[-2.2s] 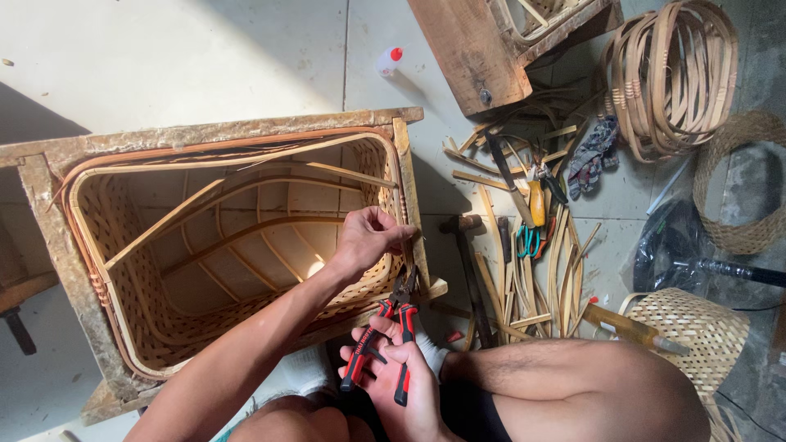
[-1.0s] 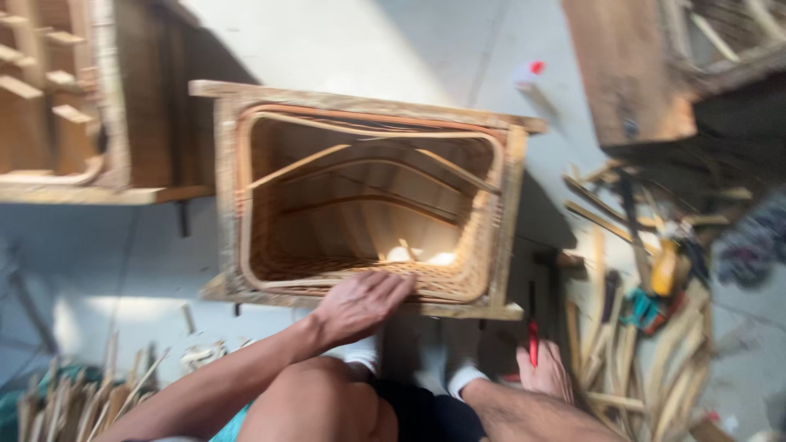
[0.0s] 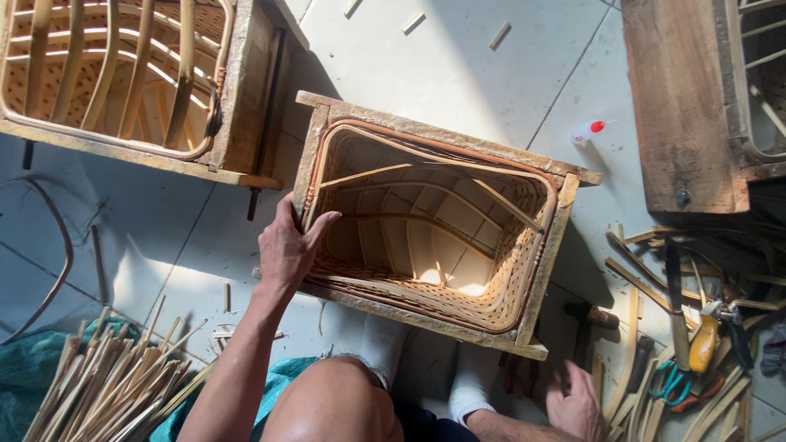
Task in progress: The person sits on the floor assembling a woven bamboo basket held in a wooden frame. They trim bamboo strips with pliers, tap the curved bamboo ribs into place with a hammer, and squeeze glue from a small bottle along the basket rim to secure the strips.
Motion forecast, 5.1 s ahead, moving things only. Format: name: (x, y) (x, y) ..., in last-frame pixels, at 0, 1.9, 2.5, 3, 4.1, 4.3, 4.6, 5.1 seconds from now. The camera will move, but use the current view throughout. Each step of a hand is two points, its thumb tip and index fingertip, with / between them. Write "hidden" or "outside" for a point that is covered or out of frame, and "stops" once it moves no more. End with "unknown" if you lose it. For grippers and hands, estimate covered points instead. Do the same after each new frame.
long pale bamboo strip: hidden (641, 296) outside (392, 151) (430, 222) (430, 224) (430, 223) (440, 226)
left hand: (331, 217)/(299, 200) (282, 214)/(269, 206) (309, 212)/(291, 192) (313, 229)/(288, 199) (320, 226)/(291, 193) (320, 224)/(313, 192) (322, 227)/(324, 198) (318, 227)/(286, 187)
right hand: (551, 374)/(565, 359) (621, 307)/(624, 276) outside (350, 151)/(329, 125) (348, 199)/(330, 189) (347, 210)/(328, 201) (355, 214)/(334, 206) (349, 218)/(343, 203)

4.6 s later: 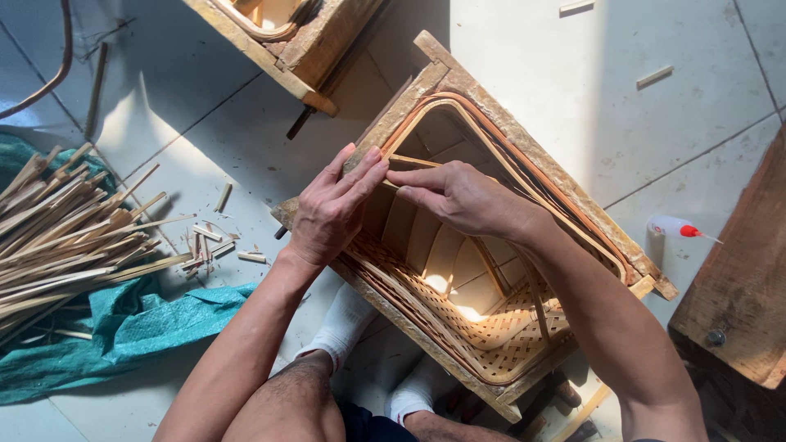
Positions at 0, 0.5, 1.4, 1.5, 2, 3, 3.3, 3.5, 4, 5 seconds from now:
red and black pliers: (473, 408) (473, 408) (473, 408) (473, 408) (478, 404) outside (489, 410) (491, 408) outside (633, 323)
long pale bamboo strip: (476, 243) (483, 250) (491, 227) stops
left hand: (363, 186)/(385, 161) (359, 183)/(351, 128) (429, 345)/(439, 318) (471, 324)/(471, 315) (520, 338)/(513, 331) (543, 352)/(535, 341) (546, 351)/(536, 340) (549, 352)/(538, 342) (504, 323)/(504, 319) (558, 219)/(606, 173)
right hand: (408, 195)/(387, 172) (398, 193)/(399, 173) (520, 369)/(560, 353) (551, 395)/(577, 378) (458, 387)/(482, 386) outside (442, 412)/(436, 372) (445, 410)/(441, 378) outside (582, 315)/(559, 321)

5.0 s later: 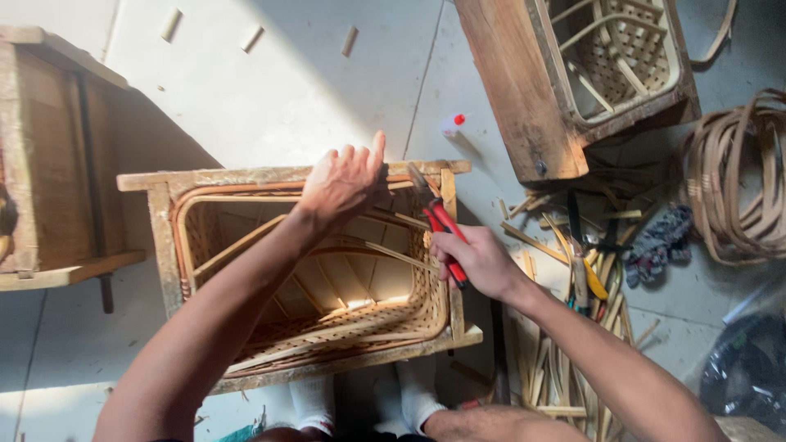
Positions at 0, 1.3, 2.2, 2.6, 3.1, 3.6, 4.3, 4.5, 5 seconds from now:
red and black pliers: (440, 221) (485, 344) (536, 305) (289, 328) (269, 350) (378, 291) (471, 342) (450, 347) (457, 352)
left hand: (384, 180)/(379, 125) (213, 339)/(196, 313) (243, 378)/(249, 393) (277, 353)/(284, 368) (289, 350)/(298, 364) (244, 354)/(230, 356) (302, 239)/(255, 191) (359, 195)/(326, 140) (338, 205)/(307, 142)
right hand: (443, 233)/(439, 249) (473, 351)/(478, 355) (519, 335)/(518, 323) (349, 334)/(313, 314) (327, 346)/(321, 328) (409, 318)/(402, 282) (458, 349)/(463, 338) (441, 349)/(447, 336) (514, 297)/(516, 284)

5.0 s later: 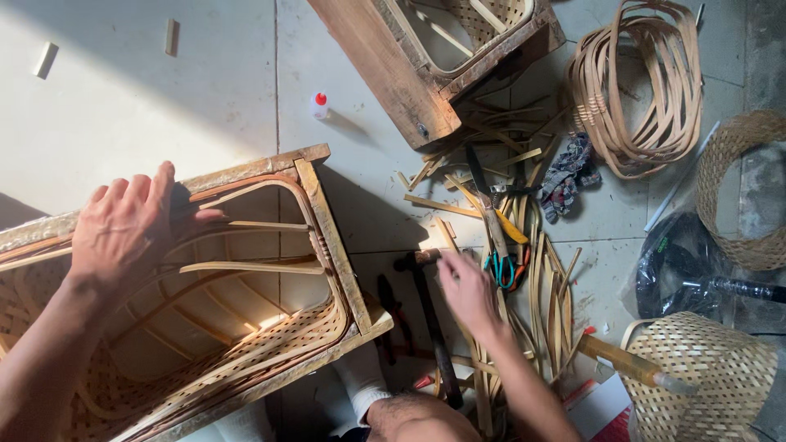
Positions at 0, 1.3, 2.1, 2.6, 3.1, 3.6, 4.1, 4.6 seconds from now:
long tan bamboo strip: (447, 239) (343, 288) (282, 287) (260, 283) (240, 309) (204, 291) stops
left hand: (214, 226)/(158, 165) (77, 391)/(29, 391) (82, 391)/(35, 389) (88, 392)/(45, 379) (98, 396)/(66, 376) (173, 277)/(89, 239) (242, 216)/(187, 183) (175, 196)/(188, 145)
right hand: (439, 267)/(439, 253) (238, 185)/(196, 140) (52, 393)/(4, 394) (108, 374)/(75, 378) (125, 370)/(94, 354) (258, 269)/(238, 225) (267, 212)/(247, 175) (300, 207)/(283, 180)

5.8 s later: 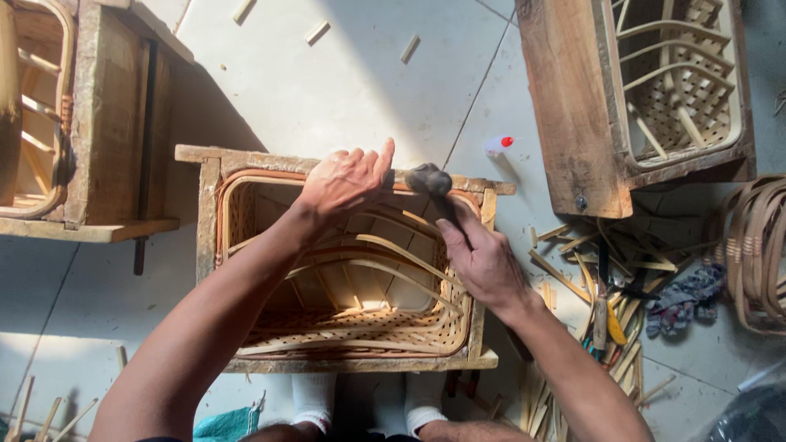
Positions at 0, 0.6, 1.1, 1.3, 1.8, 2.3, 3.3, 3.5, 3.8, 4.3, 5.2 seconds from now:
hammer with dark handle: (457, 228) (468, 228) (270, 185) (321, 174) (524, 360) (505, 335) stops
short bamboo strip: hidden hidden hidden hidden hidden (588, 271) (481, 278) (466, 279) (464, 278) (454, 275) (452, 282)
left hand: (371, 167)/(389, 136) (392, 163)/(390, 154) (387, 158)/(400, 163) (395, 176)/(391, 156) (370, 199)/(341, 166) (356, 198)/(330, 162) (366, 362)/(386, 325) (366, 363)/(384, 332) (368, 364)/(383, 338) stops
right hand: (444, 224)/(446, 191) (468, 218)/(466, 196) (295, 184)/(283, 148) (368, 190)/(363, 152) (498, 352)/(513, 334) (556, 278)/(555, 273) (487, 236)/(496, 205) (467, 235)/(479, 206) (464, 238)/(475, 208) (448, 235)/(458, 206) (446, 228)/(457, 200)

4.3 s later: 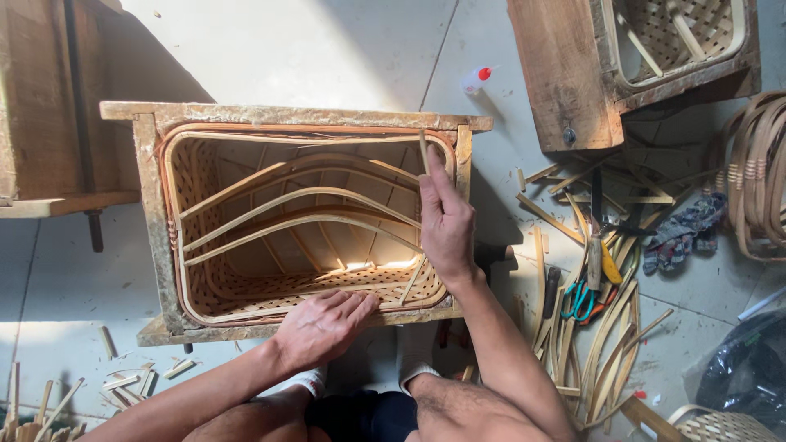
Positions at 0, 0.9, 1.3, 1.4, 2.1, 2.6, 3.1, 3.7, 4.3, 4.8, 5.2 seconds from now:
short bamboo strip: hidden hidden hidden hidden hidden (563, 196) (643, 156) (395, 224) (388, 224) (389, 230) (376, 231)
left hand: (359, 323)/(371, 295) (358, 327)/(373, 296) (378, 155)/(373, 103) (367, 130)/(364, 93) (355, 142)/(347, 112) (301, 221)/(297, 179) (316, 332)/(318, 289) (344, 328)/(340, 306) (343, 337)/(343, 303) (323, 139)/(330, 103) (326, 152)/(318, 110)
right hand: (425, 182)/(434, 149) (422, 174)/(431, 141) (410, 169)/(415, 140) (410, 169)/(414, 142) (396, 179)/(401, 148) (556, 194)/(557, 189) (640, 145)/(637, 143) (383, 167)/(386, 132) (367, 176)/(370, 143) (360, 173)/(364, 143) (344, 174)/(345, 142)

